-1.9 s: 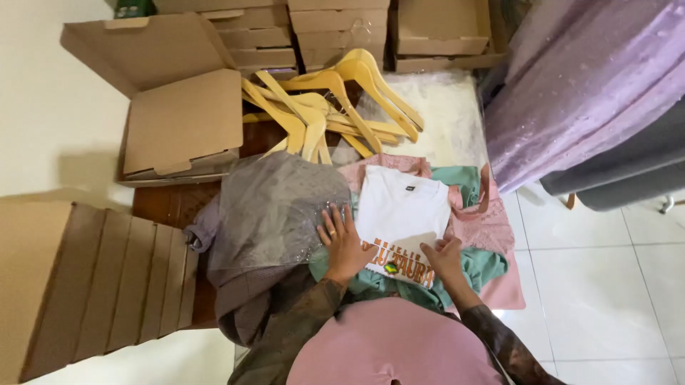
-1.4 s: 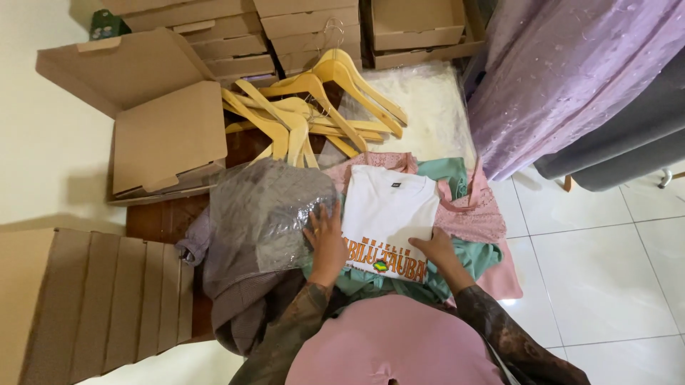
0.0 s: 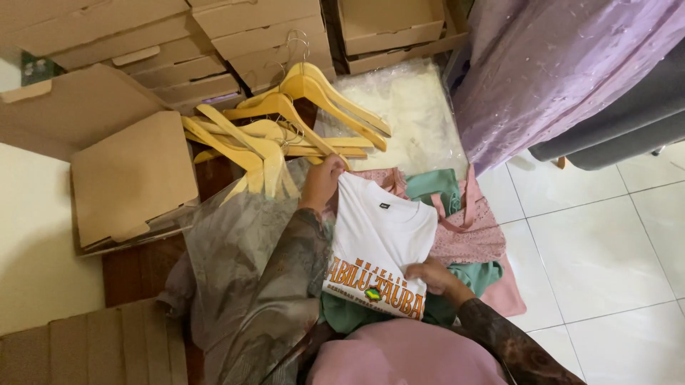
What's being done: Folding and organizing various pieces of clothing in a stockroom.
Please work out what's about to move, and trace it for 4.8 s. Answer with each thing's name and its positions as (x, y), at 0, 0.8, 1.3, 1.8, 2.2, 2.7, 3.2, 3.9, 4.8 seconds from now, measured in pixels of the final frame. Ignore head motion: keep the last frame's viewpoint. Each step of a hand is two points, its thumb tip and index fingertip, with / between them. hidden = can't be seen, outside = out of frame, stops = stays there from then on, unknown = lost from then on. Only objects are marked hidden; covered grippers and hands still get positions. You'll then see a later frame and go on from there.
white printed T-shirt: (380, 244) (391, 244) (406, 226) (388, 234) (349, 246) (344, 257) (306, 259) (287, 301) (302, 273)
clear plastic bag: (241, 235) (241, 235) (242, 248) (243, 275) (235, 278) (240, 274) (235, 275) (244, 276) (241, 276)
left hand: (343, 166)/(341, 162) (344, 265)/(334, 243) (322, 250)/(322, 238) (299, 302)/(307, 294) (303, 324)/(290, 296) (288, 329)/(269, 302) (286, 337)/(263, 308) (302, 326)/(297, 299) (296, 303)/(280, 276)
right hand: (408, 276)/(396, 261) (398, 258)/(393, 245) (412, 240)/(408, 230) (401, 248)/(399, 230) (364, 248)/(365, 221) (350, 269)/(355, 241) (306, 268)/(306, 253) (363, 285)/(360, 287) (323, 260)/(337, 243)

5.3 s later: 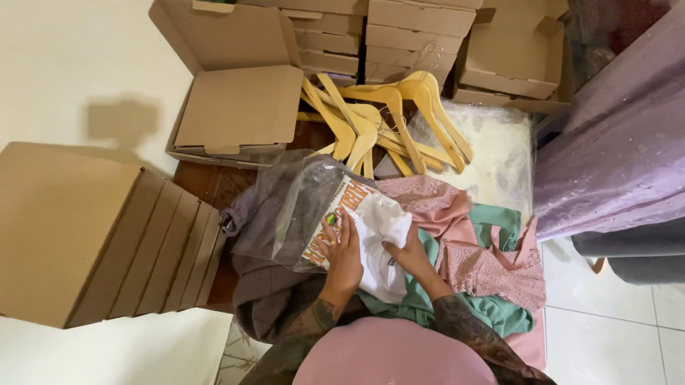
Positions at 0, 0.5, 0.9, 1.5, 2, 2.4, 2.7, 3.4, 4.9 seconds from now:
white printed T-shirt: (361, 233) (391, 220) (402, 209) (395, 220) (369, 218) (339, 211) (357, 211) (363, 224) (462, 212)
clear plastic bag: (305, 216) (300, 216) (313, 220) (321, 240) (346, 233) (346, 224) (363, 223) (372, 230) (476, 195)
left hand: (349, 256)/(348, 218) (343, 247)/(340, 205) (349, 228)/(345, 173) (364, 239)/(368, 172) (394, 262)/(406, 192) (412, 279)/(415, 227) (445, 311)/(470, 252) (324, 240)/(311, 227) (415, 138)/(419, 148)
right hand: (387, 241)/(401, 216) (402, 209)/(395, 205) (422, 188)/(410, 170) (409, 202)/(397, 192) (395, 191)/(389, 177) (392, 197)/(385, 194) (391, 216)/(388, 208) (436, 275)/(434, 276) (556, 214)/(552, 215)

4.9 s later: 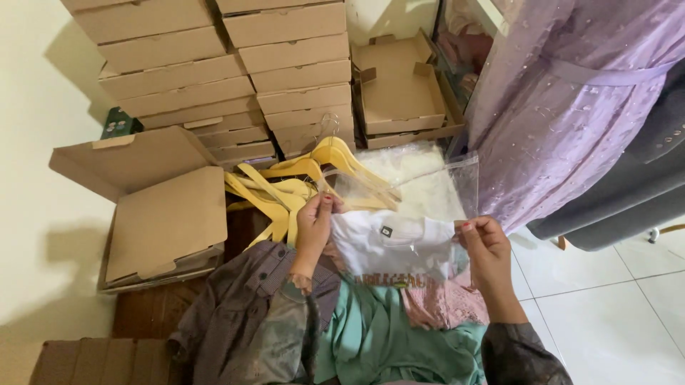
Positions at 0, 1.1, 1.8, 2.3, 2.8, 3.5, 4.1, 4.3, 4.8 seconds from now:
white printed T-shirt: (394, 248) (385, 280) (359, 326) (328, 324) (241, 348) (236, 297) (228, 334) (219, 338) (224, 327)
clear plastic bag: (400, 230) (391, 280) (361, 326) (334, 325) (243, 345) (240, 298) (234, 334) (226, 337) (229, 327)
purple-gray plaid dress: (248, 310) (248, 310) (248, 310) (248, 310) (227, 367) (305, 315) (298, 281) (292, 307) (291, 311)
left hand: (333, 197)/(342, 203) (340, 312)/(345, 278) (318, 313)/(315, 304) (281, 313)/(279, 309) (219, 340)/(185, 338) (304, 332)/(293, 316) (319, 345)/(289, 323) (319, 353)/(296, 322) (283, 328)/(247, 312)
right hand: (469, 226)/(467, 227) (455, 304)/(452, 291) (410, 267)/(407, 269) (382, 279)/(384, 277) (284, 281)/(276, 273) (283, 261)/(286, 258) (262, 292)/(265, 286) (267, 273)/(269, 273) (350, 308)/(344, 306)

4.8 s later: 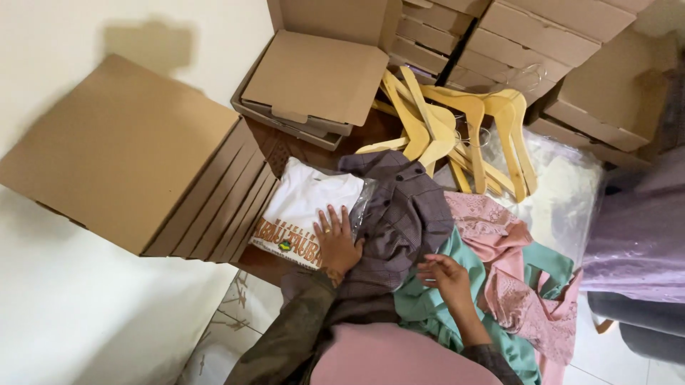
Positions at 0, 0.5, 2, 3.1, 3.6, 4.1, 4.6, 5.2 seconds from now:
purple-gray plaid dress: (391, 230) (391, 230) (590, 129) (483, 228) (472, 227) (501, 232) (482, 231) (478, 229)
left hand: (363, 238)/(341, 206) (451, 291)/(466, 276) outside (435, 221)/(434, 184) (435, 245)/(439, 217) (425, 250)/(427, 225) (393, 219)/(386, 190) (322, 196)/(324, 188)
right hand: (434, 262)/(426, 256) (519, 298)/(519, 288) (571, 203)/(581, 191) (480, 318)/(497, 292) (574, 331)/(568, 330) (665, 324)/(658, 316) (591, 357)/(601, 342) (461, 291)/(454, 270)

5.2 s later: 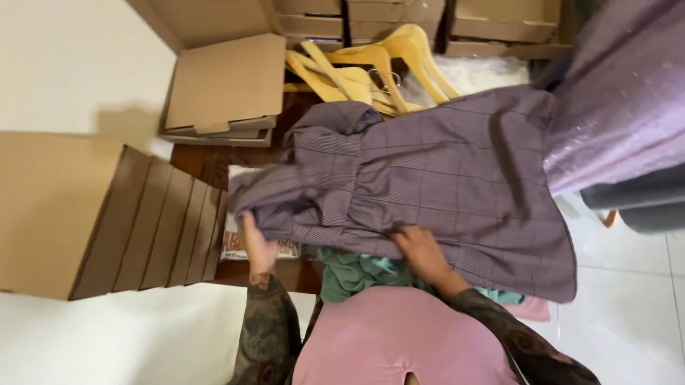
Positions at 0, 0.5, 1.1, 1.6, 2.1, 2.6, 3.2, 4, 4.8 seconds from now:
purple-gray plaid dress: (407, 187) (387, 180) (390, 161) (384, 173) (372, 182) (385, 181) (398, 182) (411, 188) (408, 177)
left hand: (245, 212)/(248, 203) (261, 234)/(262, 233) (271, 187)/(259, 185) (251, 211)/(251, 205) (241, 216)/(228, 206) (358, 213)/(369, 201) (338, 209)/(344, 194) (346, 203)/(343, 196) (373, 241)/(388, 218)
right hand: (406, 253)/(391, 235) (510, 216)/(500, 217) (402, 214)/(403, 189) (453, 219)/(453, 213) (413, 221)/(416, 209) (427, 224)/(429, 215) (558, 226)/(563, 217) (523, 283)/(523, 271) (537, 225)/(577, 222)

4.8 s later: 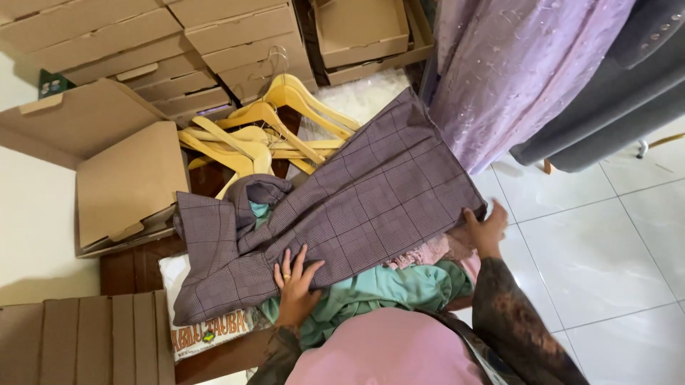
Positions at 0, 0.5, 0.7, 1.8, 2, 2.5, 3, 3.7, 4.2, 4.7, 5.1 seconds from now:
purple-gray plaid dress: (332, 214) (335, 227) (337, 229) (330, 238) (322, 234) (332, 238) (332, 237) (333, 235) (321, 237) (327, 235) (330, 234)
left hand: (317, 290)/(323, 264) (324, 304)/(329, 294) (314, 295)/(315, 287) (209, 317)/(206, 314) (211, 317)/(207, 314) (207, 316)/(203, 307) (203, 312)/(196, 304) (283, 286)/(267, 267) (325, 265)/(317, 252) (315, 261)/(315, 254) (315, 259)/(316, 251)
right hand: (468, 212)/(499, 199) (499, 237)/(507, 235) (421, 241)/(421, 225) (246, 211)/(237, 204) (309, 190)/(300, 189) (367, 209)/(362, 208) (366, 242)/(380, 243) (361, 260)/(361, 241) (332, 294)/(323, 268) (340, 253)/(339, 242) (347, 254)/(342, 245)

